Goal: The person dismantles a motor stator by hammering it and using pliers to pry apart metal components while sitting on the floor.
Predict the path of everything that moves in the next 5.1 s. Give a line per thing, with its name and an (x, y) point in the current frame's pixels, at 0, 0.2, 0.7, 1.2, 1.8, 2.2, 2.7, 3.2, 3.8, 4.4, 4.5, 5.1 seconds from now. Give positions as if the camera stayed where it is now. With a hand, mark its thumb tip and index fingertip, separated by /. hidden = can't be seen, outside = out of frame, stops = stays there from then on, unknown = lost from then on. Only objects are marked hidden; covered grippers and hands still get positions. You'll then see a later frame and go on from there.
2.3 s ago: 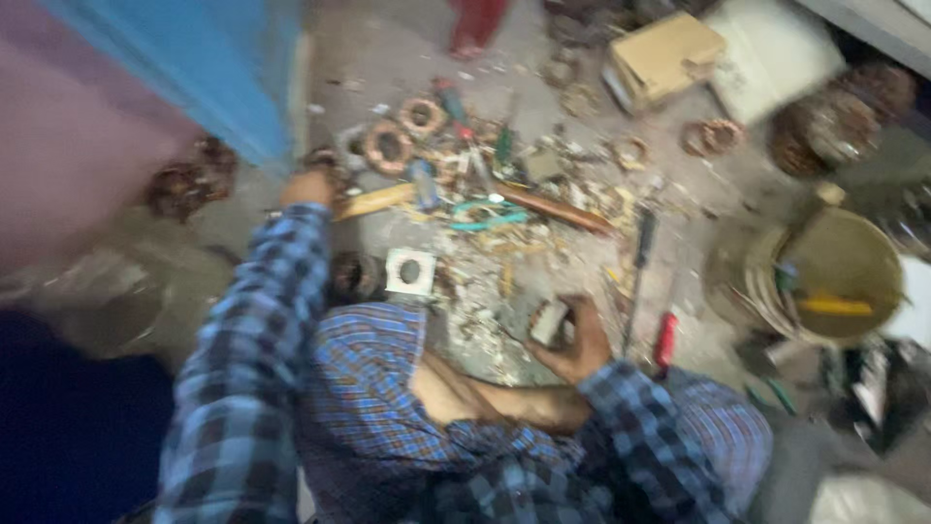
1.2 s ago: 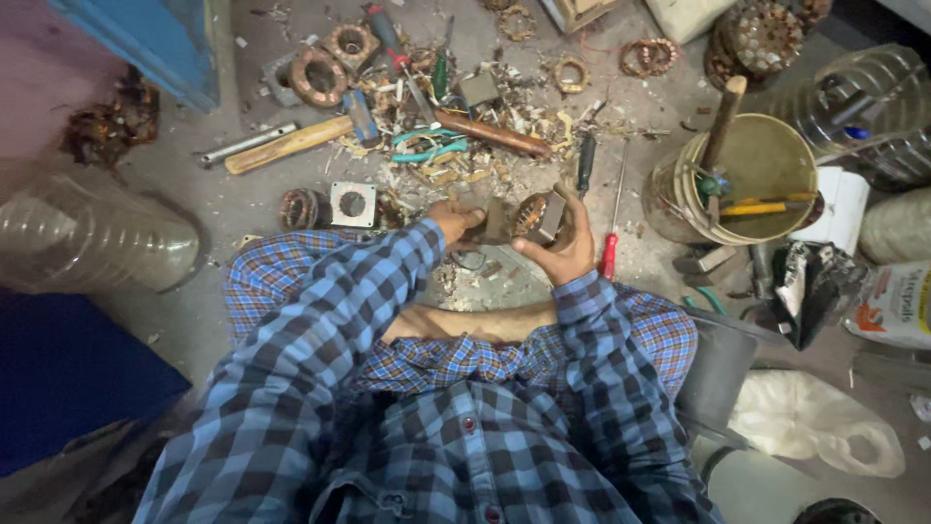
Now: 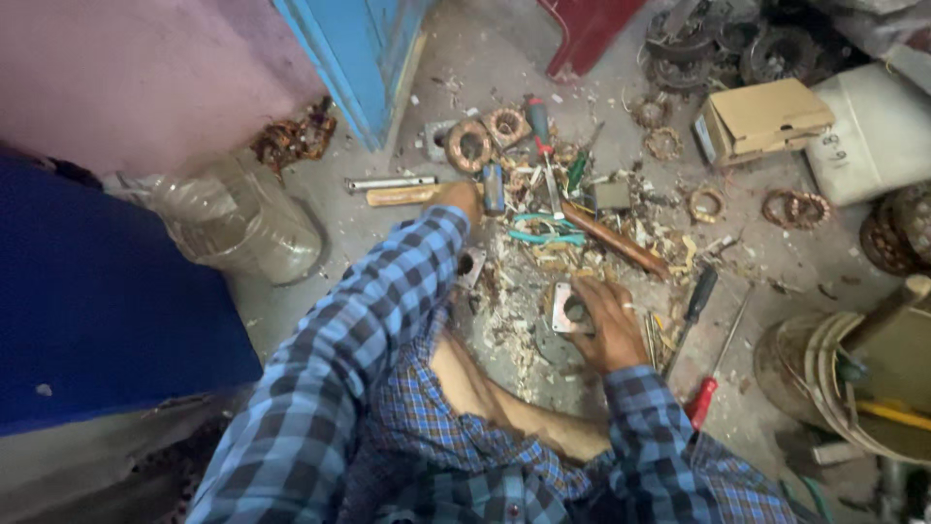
grey metal stator block: (439, 140) (436, 142) (427, 149) (512, 304) (543, 324) (543, 301) (537, 298) (544, 310) (534, 301) hidden hidden hidden
round copper-wound stator ring: (470, 144) (470, 144) (460, 140) (440, 157) stops
left hand: (474, 207)/(470, 200) (436, 156)/(435, 146) (430, 154)/(417, 143) (498, 286)/(502, 286) (548, 331)/(539, 331) (530, 314)/(552, 282) (528, 323)/(552, 269) (529, 321)/(551, 278) (523, 324)/(551, 276) (552, 315)/(559, 276) (555, 314)/(556, 282) (559, 313)/(561, 282)
right hand: (568, 337)/(575, 279) (574, 334)/(576, 277) (571, 333)/(575, 276) (570, 340)/(584, 282) (567, 344)/(592, 285) (567, 346)/(590, 285) (565, 345)/(587, 285) (563, 339)/(587, 283) (549, 328)/(585, 284) (532, 340)/(587, 281) (549, 349)/(608, 287) (576, 351)/(616, 303)

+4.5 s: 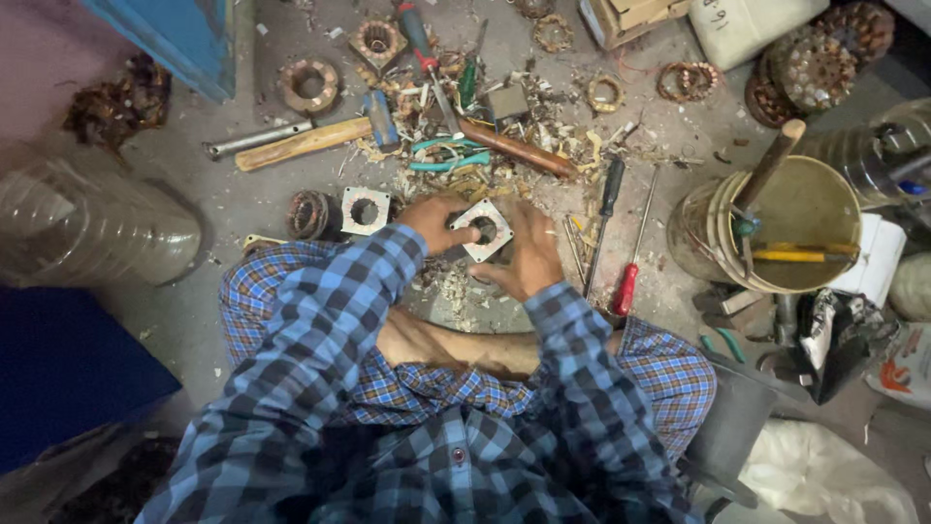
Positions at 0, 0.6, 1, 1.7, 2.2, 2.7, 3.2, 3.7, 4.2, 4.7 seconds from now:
ball-peen hammer with reddish-brown handle: (514, 147) (514, 147) (514, 147) (514, 147) (514, 147) (511, 148) (532, 146) (541, 259) (536, 260) (533, 264)
thin metal punch: (573, 247) (573, 247) (573, 247) (585, 257) (492, 234) (462, 216) (469, 216) (477, 224) (476, 223) hidden
left hand: (475, 239)/(470, 206) (479, 237)/(475, 205) (478, 235)/(467, 202) (470, 207)/(473, 190) (489, 227)/(488, 212) (470, 224)/(464, 206) (476, 230)/(472, 211) (481, 237)/(479, 224) stops
right hand: (473, 274)/(517, 198) (501, 270)/(530, 214) (505, 269)/(532, 208) (567, 272)/(572, 266) (509, 244)/(512, 230) (529, 170)/(529, 143) (547, 181)/(553, 154) (588, 313)/(578, 268) (588, 320)/(569, 277) (575, 319)/(563, 277)

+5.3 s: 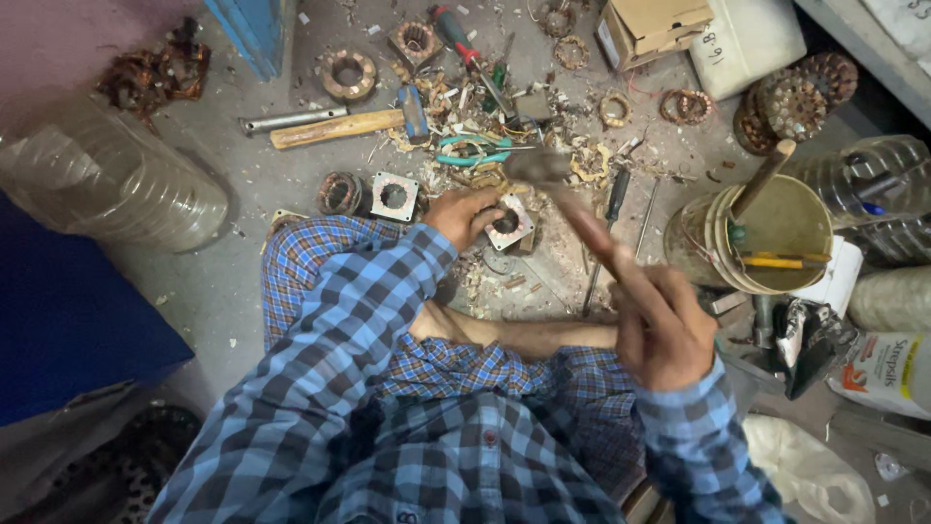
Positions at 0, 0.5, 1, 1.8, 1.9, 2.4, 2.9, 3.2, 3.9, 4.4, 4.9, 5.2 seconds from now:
ball-peen hammer with reddish-brown handle: (586, 226) (564, 241) (596, 234) (579, 244) (577, 240) (553, 225) (588, 219) (566, 234) (626, 240) (620, 238) (599, 240) (624, 243)
left hand: (502, 213)/(501, 200) (504, 214)/(500, 204) (502, 212)/(503, 204) (502, 200)/(499, 189) (502, 201)/(499, 189) (504, 204)/(498, 194) (503, 205)/(501, 188) (504, 206)/(502, 189) (538, 217)/(533, 206) stops
right hand: (617, 288)/(618, 250) (599, 295)/(592, 253) (614, 292)/(627, 252) (596, 300)/(609, 263) (596, 298)/(610, 260) (579, 280)/(584, 236) (608, 277)/(617, 239) (593, 288)/(594, 243) (634, 304)/(655, 266) (632, 308)/(652, 267) (622, 305)/(633, 262) (634, 309)/(645, 266)

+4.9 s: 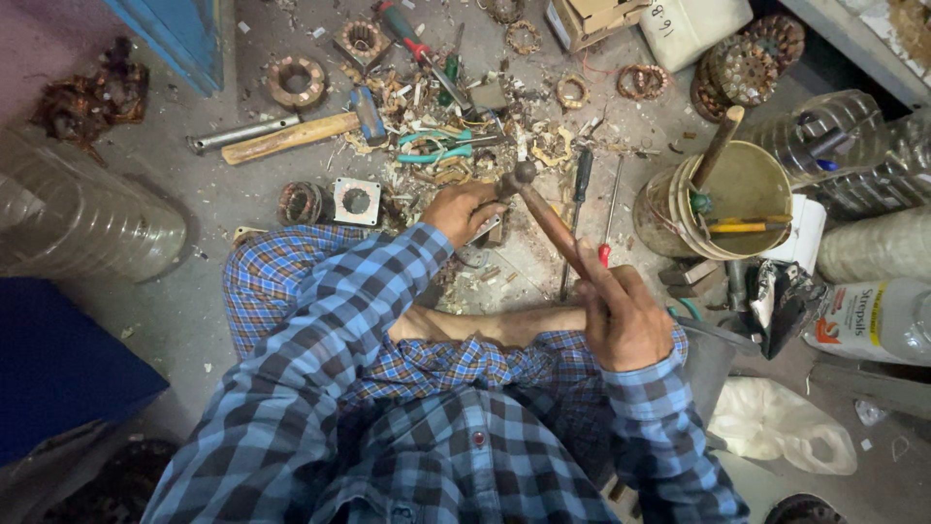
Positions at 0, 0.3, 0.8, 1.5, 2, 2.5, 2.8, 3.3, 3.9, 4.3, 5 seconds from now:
ball-peen hammer with reddish-brown handle: (553, 227) (572, 227) (557, 230) (584, 236) (553, 239) (562, 239) (556, 253) (533, 275) (496, 265) (488, 247) (555, 192)
left hand: (503, 209)/(497, 199) (502, 213)/(499, 198) (503, 209)/(497, 198) (499, 214)/(495, 200) (500, 217)/(497, 207) (500, 215)/(497, 204) (502, 214)/(499, 204) (465, 211)/(461, 203) (465, 211)/(461, 200) (465, 205)/(461, 190) (490, 191)/(482, 184)
right hand: (585, 288)/(590, 245) (596, 291)/(599, 247) (589, 288)/(594, 249) (601, 296)/(613, 254) (588, 295)/(587, 253) (595, 301)/(592, 261) (584, 300)/(586, 261) (589, 302)/(600, 261) (558, 296)/(561, 254) (554, 287)/(553, 246) (577, 269)/(587, 230)

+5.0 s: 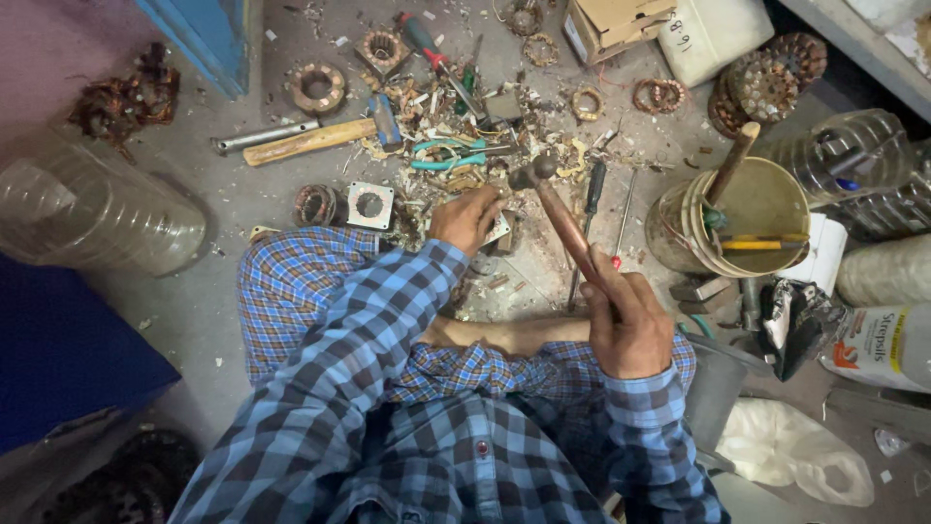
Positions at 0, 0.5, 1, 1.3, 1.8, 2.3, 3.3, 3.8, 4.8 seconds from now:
square white-faced stator with copper windings: (490, 226) (487, 220) (486, 221) (488, 223) (485, 219) (478, 215) (470, 212) (470, 209) (481, 216)
ball-peen hammer with reddish-brown handle: (564, 227) (582, 206) (553, 176) (538, 179) (572, 226) (559, 256) (546, 283) (546, 283) (574, 233)
left hand: (502, 205)/(495, 197) (501, 206)/(494, 198) (502, 208)/(495, 198) (499, 213)/(494, 206) (492, 206)/(493, 196) (461, 206)/(455, 205) (445, 212)/(436, 209) (442, 207)/(433, 202) (469, 205)/(468, 195)
right hand: (587, 289)/(598, 250) (585, 281)/(593, 239) (591, 278)/(594, 236) (596, 284)/(592, 245) (611, 297)/(623, 266) (590, 305)/(599, 277) (463, 241)/(472, 177) (445, 239)/(487, 174) (588, 257)/(600, 229)

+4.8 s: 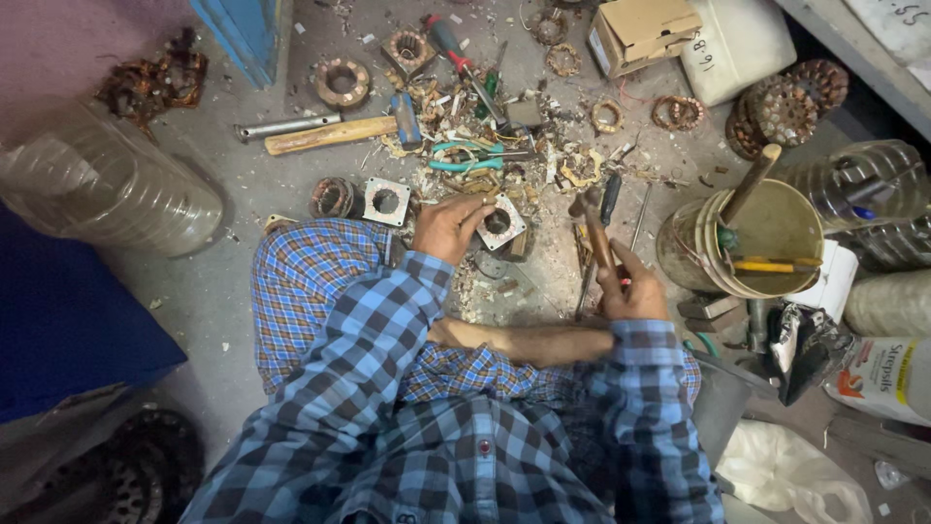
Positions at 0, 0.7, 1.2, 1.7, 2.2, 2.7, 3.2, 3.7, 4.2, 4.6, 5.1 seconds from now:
ball-peen hammer with reddish-brown handle: (599, 245) (546, 239) (552, 255) (570, 248) (554, 241) (578, 237) (538, 260) (607, 261) (611, 255) (604, 244) (617, 249)
thin metal punch: (487, 202) hidden hidden (488, 202) (487, 201) (499, 206) (511, 211) (523, 216) (524, 214) (522, 209) (519, 203)
left hand: (489, 210)/(488, 200) (495, 215)/(492, 204) (496, 219)/(491, 209) (485, 208)/(483, 196) (487, 210)/(487, 197) (490, 212)/(486, 204) (489, 214)/(488, 203) (513, 224)/(516, 212) (523, 223)/(522, 212) (526, 223)/(526, 214) (509, 213)/(513, 202)
right hand: (601, 270)/(615, 243) (572, 267)/(577, 223) (558, 278)/(555, 234) (577, 272)/(591, 223) (565, 270)/(579, 222) (574, 263)/(566, 211) (546, 269)/(547, 221) (599, 282)/(615, 238) (598, 290)/(609, 244) (593, 280)/(604, 243) (605, 281)/(623, 236)

